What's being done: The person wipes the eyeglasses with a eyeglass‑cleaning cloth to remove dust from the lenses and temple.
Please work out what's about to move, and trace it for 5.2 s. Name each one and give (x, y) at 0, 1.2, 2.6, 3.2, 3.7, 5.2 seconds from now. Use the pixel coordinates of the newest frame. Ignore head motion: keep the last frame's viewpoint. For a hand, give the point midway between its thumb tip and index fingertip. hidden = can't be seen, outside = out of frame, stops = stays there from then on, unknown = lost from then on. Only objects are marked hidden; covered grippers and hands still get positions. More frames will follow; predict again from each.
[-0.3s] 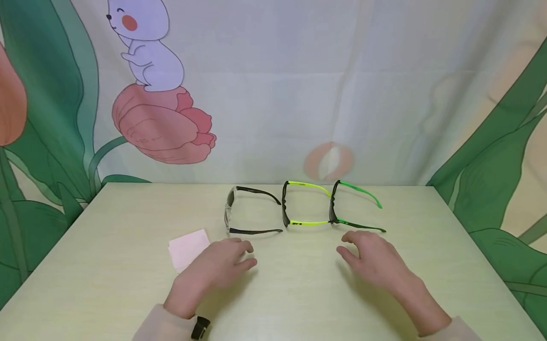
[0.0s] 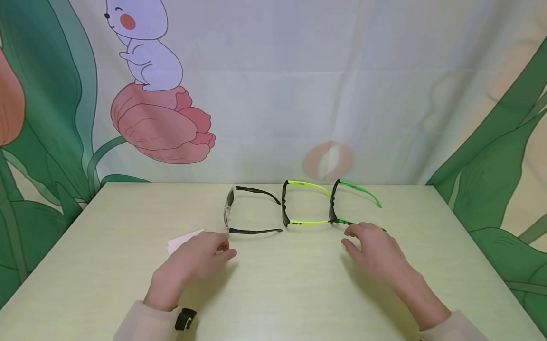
pale pink cleaning cloth: (184, 242) (205, 247) (224, 251) (230, 250) (233, 247) (241, 242)
black sunglasses with green temples: (333, 201) (333, 201) (333, 201) (334, 201) (334, 201) (335, 184)
left hand: (231, 245) (204, 241) (229, 238) (230, 237) (230, 236) (237, 233)
right hand: (331, 232) (335, 217) (330, 218) (330, 219) (331, 215) (344, 198)

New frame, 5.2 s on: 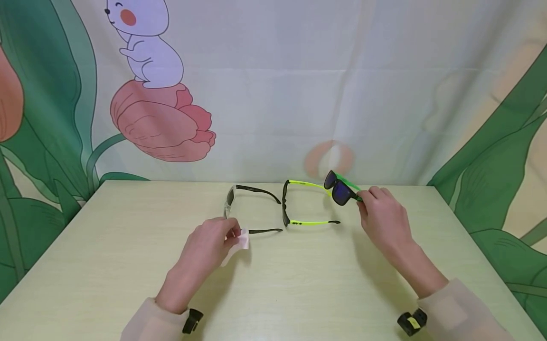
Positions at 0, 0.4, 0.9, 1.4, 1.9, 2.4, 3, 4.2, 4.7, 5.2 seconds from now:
pale pink cleaning cloth: (241, 242) (246, 233) (252, 225) (262, 224) (274, 221) (283, 221) (294, 222) (287, 216) (293, 216) (300, 220)
black sunglasses with green temples: (336, 184) (326, 184) (310, 194) (299, 198) (284, 207) (281, 206) (278, 206) (282, 208) (279, 210) (279, 216)
left hand: (236, 232) (241, 227) (245, 221) (253, 221) (264, 221) (275, 223) (286, 226) (280, 218) (287, 222) (295, 230)
right hand: (344, 198) (339, 198) (331, 204) (324, 209) (314, 215) (309, 219) stops

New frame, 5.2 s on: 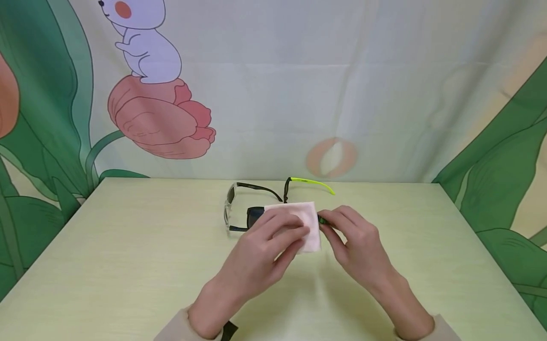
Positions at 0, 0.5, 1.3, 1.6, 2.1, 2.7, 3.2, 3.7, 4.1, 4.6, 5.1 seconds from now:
pale pink cleaning cloth: (302, 220) (296, 217) (305, 220) (301, 219) (295, 215) (303, 215) (297, 216) (284, 205) (271, 201) (268, 203) (278, 206)
black sunglasses with green temples: (280, 215) (286, 208) (284, 211) (284, 209) (287, 207) (283, 214) (287, 209) (292, 204) (291, 204) (290, 207) (290, 209)
left hand: (296, 231) (289, 224) (294, 230) (291, 230) (286, 222) (297, 230) (287, 226) (276, 217) (265, 212) (263, 211) (274, 218)
right hand: (308, 218) (311, 215) (309, 219) (310, 217) (312, 216) (311, 218) (315, 214) (319, 212) stops

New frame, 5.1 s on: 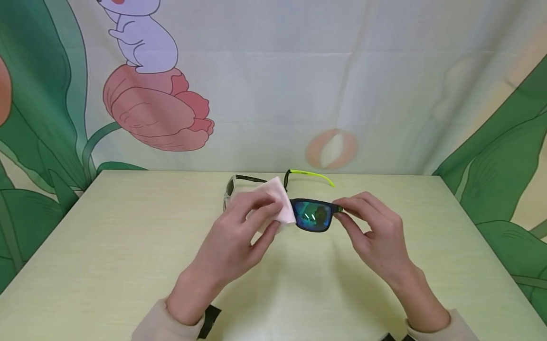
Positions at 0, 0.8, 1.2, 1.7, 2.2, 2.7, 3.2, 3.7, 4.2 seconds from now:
pale pink cleaning cloth: (278, 200) (269, 204) (275, 205) (283, 207) (276, 205) (277, 204) (283, 204) (287, 207) (290, 207)
left hand: (274, 211) (261, 207) (267, 207) (274, 211) (267, 207) (268, 208) (273, 208) (278, 211) (283, 213)

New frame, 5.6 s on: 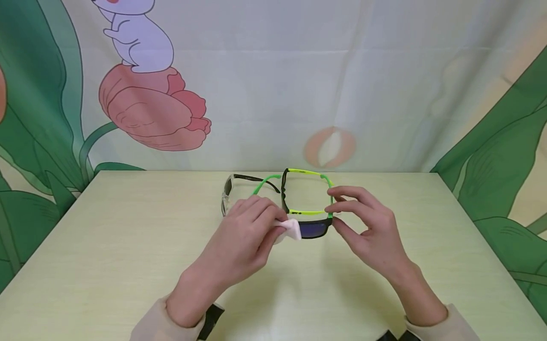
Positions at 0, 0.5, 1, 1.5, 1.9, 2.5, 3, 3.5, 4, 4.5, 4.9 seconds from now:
pale pink cleaning cloth: (290, 229) (291, 230) (295, 230) (296, 231) (296, 226) (302, 225) (304, 227) (304, 230) (302, 224) stops
black sunglasses with green temples: (290, 224) (289, 224) (290, 224) (287, 218) (281, 213) (274, 214) (271, 217) (272, 216) stops
left hand: (278, 219) (279, 221) (280, 225) (279, 223) (281, 219) (290, 222) (292, 223) (290, 225) (289, 219) (287, 224) (287, 223)
right hand: (319, 210) (319, 203) (318, 210) (316, 212) (312, 214) (307, 217) stops

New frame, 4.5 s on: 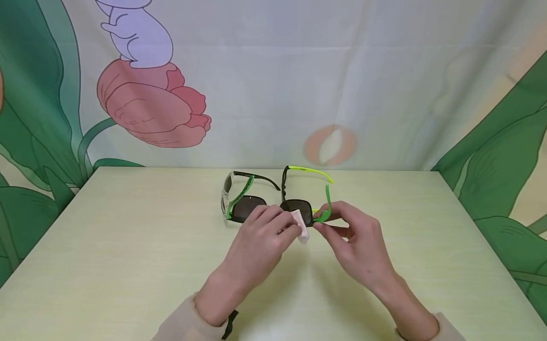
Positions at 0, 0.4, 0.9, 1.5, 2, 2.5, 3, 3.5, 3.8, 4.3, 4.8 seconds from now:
pale pink cleaning cloth: (300, 225) (300, 226) (302, 218) (299, 222) (286, 215) (281, 209) (283, 206) (281, 201) (280, 203) (280, 206) (280, 213)
black sunglasses with green temples: (274, 211) (274, 211) (273, 210) (279, 207) (288, 200) (287, 201) (288, 200) (286, 199) (285, 200) (286, 204) (286, 206)
left hand: (287, 222) (287, 222) (291, 215) (286, 220) (273, 210) (267, 209) (271, 207) (269, 204) (265, 203) (265, 207) (264, 212)
right hand: (305, 218) (305, 216) (304, 217) (309, 213) (318, 207) stops

